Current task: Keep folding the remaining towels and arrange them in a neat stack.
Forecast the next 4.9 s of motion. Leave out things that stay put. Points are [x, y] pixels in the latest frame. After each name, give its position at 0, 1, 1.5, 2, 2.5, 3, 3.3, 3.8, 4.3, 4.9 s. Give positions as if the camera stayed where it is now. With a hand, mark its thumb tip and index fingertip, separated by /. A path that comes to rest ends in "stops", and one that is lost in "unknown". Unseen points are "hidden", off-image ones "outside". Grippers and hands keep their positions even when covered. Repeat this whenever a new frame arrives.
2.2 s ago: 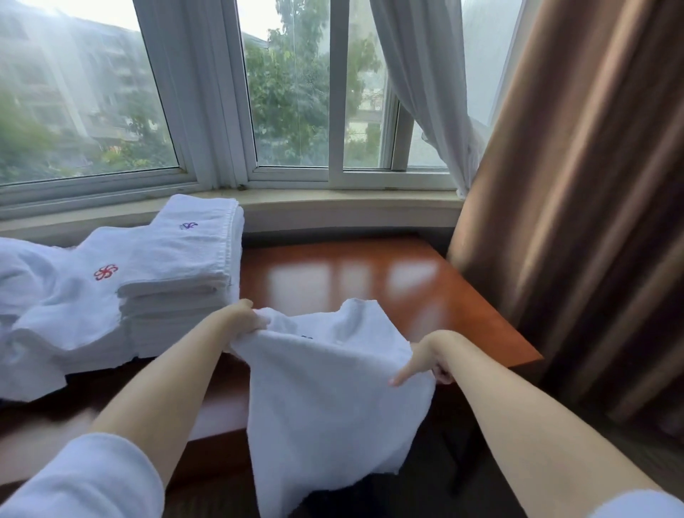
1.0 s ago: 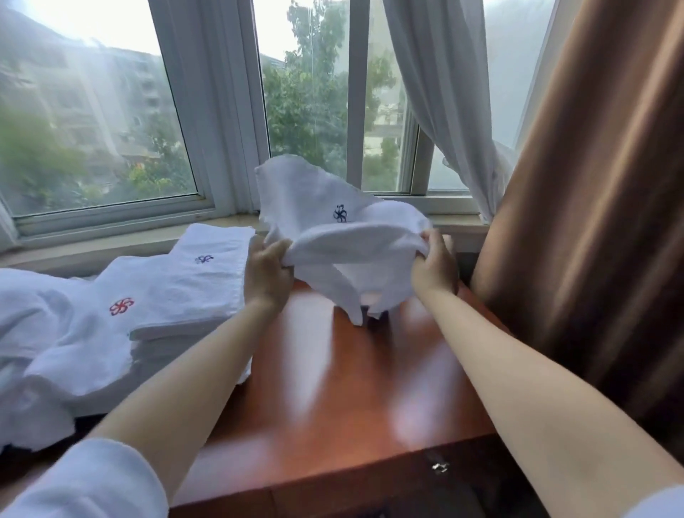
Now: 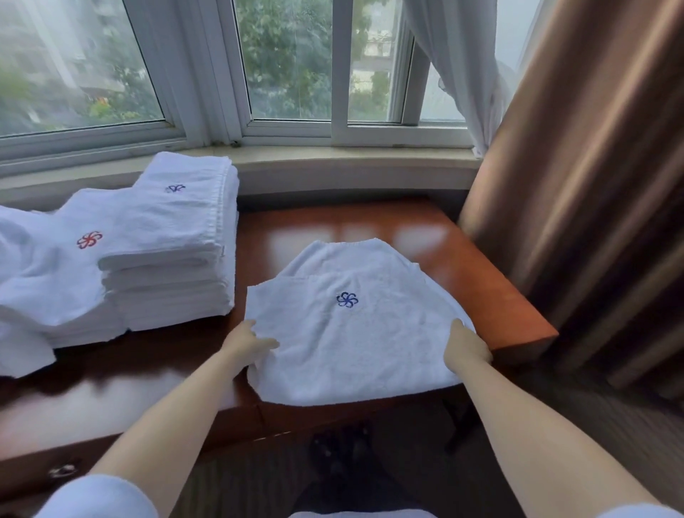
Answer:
left hand: [278, 345]/[259, 324] [246, 349]/[244, 378] [248, 355]/[250, 372] [245, 358]/[248, 370] [265, 313]/[250, 324] [286, 280]/[283, 278] [294, 279]/[297, 276] [322, 288]/[316, 291] [314, 288]/[319, 267] [309, 278]/[314, 268]
right hand: [458, 345]/[456, 324] [481, 358]/[469, 363] [473, 348]/[466, 352] [496, 357]/[488, 361] [451, 315]/[456, 312] [403, 269]/[418, 276] [399, 271]/[413, 275] [375, 284]/[378, 293] [378, 295]/[389, 274] [397, 294]/[391, 284]

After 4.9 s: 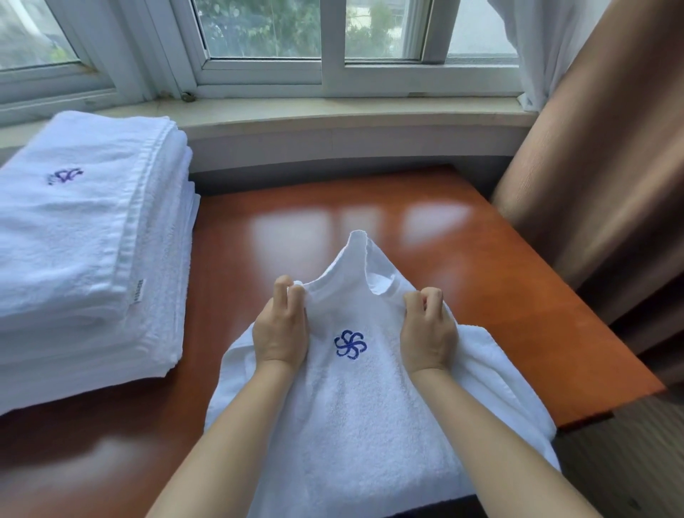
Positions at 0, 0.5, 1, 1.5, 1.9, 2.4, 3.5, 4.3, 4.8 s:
white towel with navy flower emblem: [358, 390] [359, 355] [364, 367] [368, 374] [372, 381] [373, 383] [366, 384] [360, 340] [356, 338]
left hand: [294, 304]/[300, 295] [256, 254]/[242, 219] [300, 293]/[277, 266] [277, 334]/[257, 325] [281, 332]/[309, 315] [253, 425]/[276, 415] [240, 281]/[234, 290] [228, 198]/[229, 229] [247, 231]/[249, 242]
right hand: [422, 323]/[415, 312] [424, 270]/[439, 250] [403, 293]/[421, 271] [423, 318]/[429, 304] [456, 346]/[440, 321] [466, 391]/[449, 382] [482, 292]/[464, 269] [495, 206]/[478, 199] [463, 239]/[468, 239]

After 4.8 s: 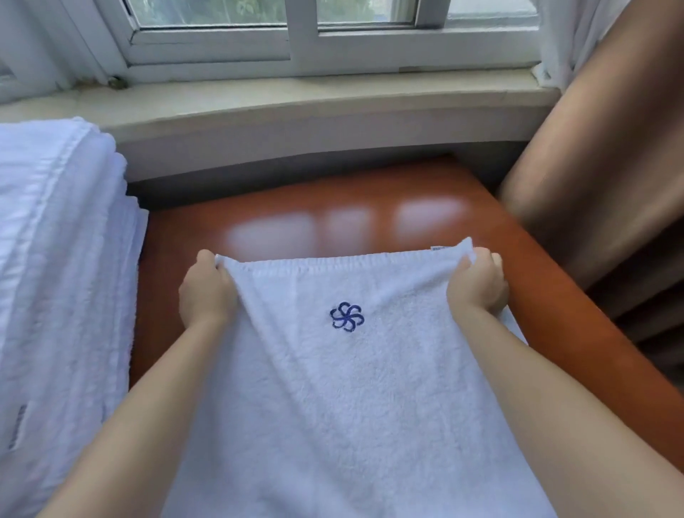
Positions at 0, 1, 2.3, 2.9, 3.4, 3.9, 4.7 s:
white towel with navy flower emblem: [353, 390] [361, 380] [360, 402] [365, 404] [374, 393] [394, 414] [370, 163]
left hand: [208, 263]/[212, 275] [227, 231]/[223, 240] [226, 307]/[237, 299] [152, 270]/[175, 268] outside outside outside
right hand: [475, 256]/[480, 254] [458, 235]/[467, 232] [471, 263]/[483, 288] [545, 252]/[535, 255] outside outside outside

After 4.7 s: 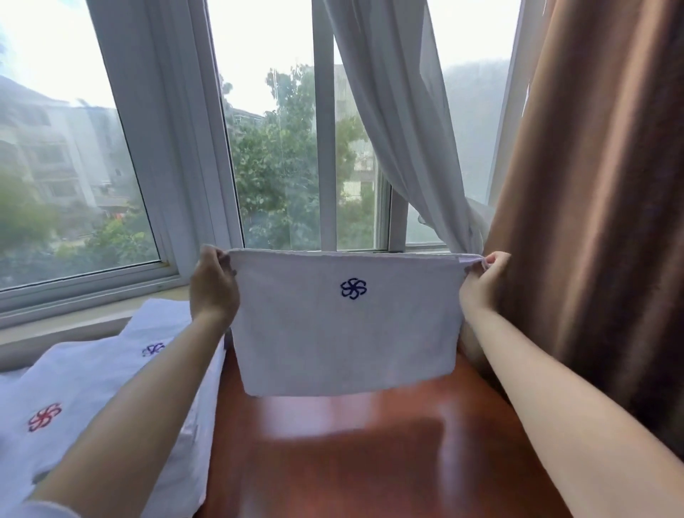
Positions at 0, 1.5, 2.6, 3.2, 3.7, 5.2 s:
white towel with navy flower emblem: [348, 320] [357, 429] [355, 428] [358, 426] [357, 420] [10, 377]
left hand: [223, 259]/[221, 263] [260, 393]/[256, 397] [261, 391]/[256, 400] [271, 413]/[250, 418] [278, 383]/[270, 375] outside
right hand: [480, 264]/[485, 263] [447, 378]/[449, 385] [444, 379]/[445, 387] [440, 394]/[465, 399] [431, 371]/[438, 362] [45, 250]/[46, 245]

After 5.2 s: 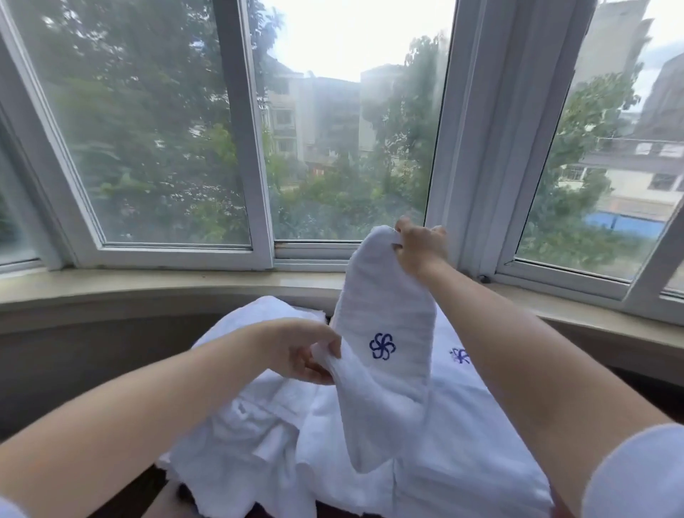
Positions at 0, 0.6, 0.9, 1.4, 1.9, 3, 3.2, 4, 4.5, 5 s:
white towel with navy flower emblem: [383, 352] [345, 327] [337, 338] [340, 380] [331, 402] [341, 395] [345, 389] [354, 382] [348, 385] [334, 401]
left hand: [332, 361]/[337, 364] [302, 386]/[339, 388] [334, 371]/[338, 390] [321, 383]/[329, 359] [313, 377]/[314, 370] [323, 350]/[325, 348] [333, 343]/[329, 335] [337, 332]/[342, 312] [331, 365]/[331, 340] [322, 396]/[320, 399]
right hand: [403, 237]/[401, 230] [375, 260]/[373, 256] [366, 297]/[366, 275] [364, 377]/[362, 370] [329, 453]/[355, 389] [381, 370]/[377, 360] [381, 357]/[379, 346] [394, 341]/[391, 329] [360, 387]/[360, 373] [356, 417]/[353, 408]

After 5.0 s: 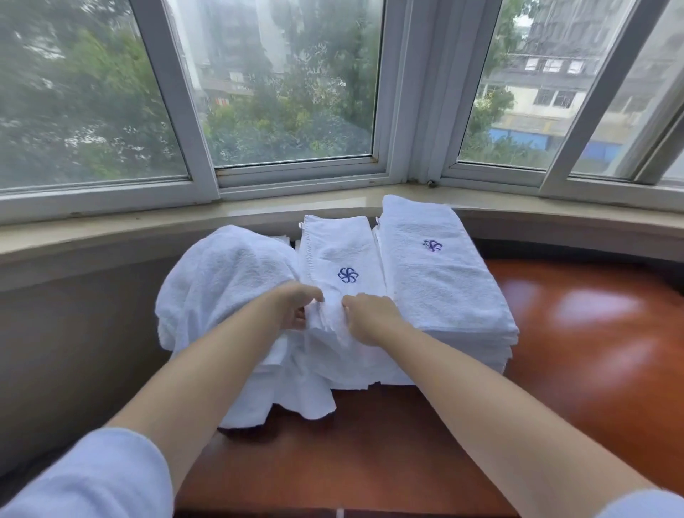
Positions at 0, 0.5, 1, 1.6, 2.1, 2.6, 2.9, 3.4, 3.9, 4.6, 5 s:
white towel with red flower emblem: [222, 280] [234, 286] [250, 221] [313, 192] [379, 211] [480, 274] [540, 312] [640, 374] [557, 353] [585, 391] [592, 415]
left hand: [320, 301]/[318, 304] [248, 267]/[251, 273] [214, 153]/[236, 162] [271, 195]/[277, 194] [372, 190]/[368, 205] unknown
right hand: [354, 312]/[348, 307] [316, 307]/[311, 284] [263, 230]/[263, 225] [316, 184]/[318, 193] [396, 197]/[392, 195] unknown

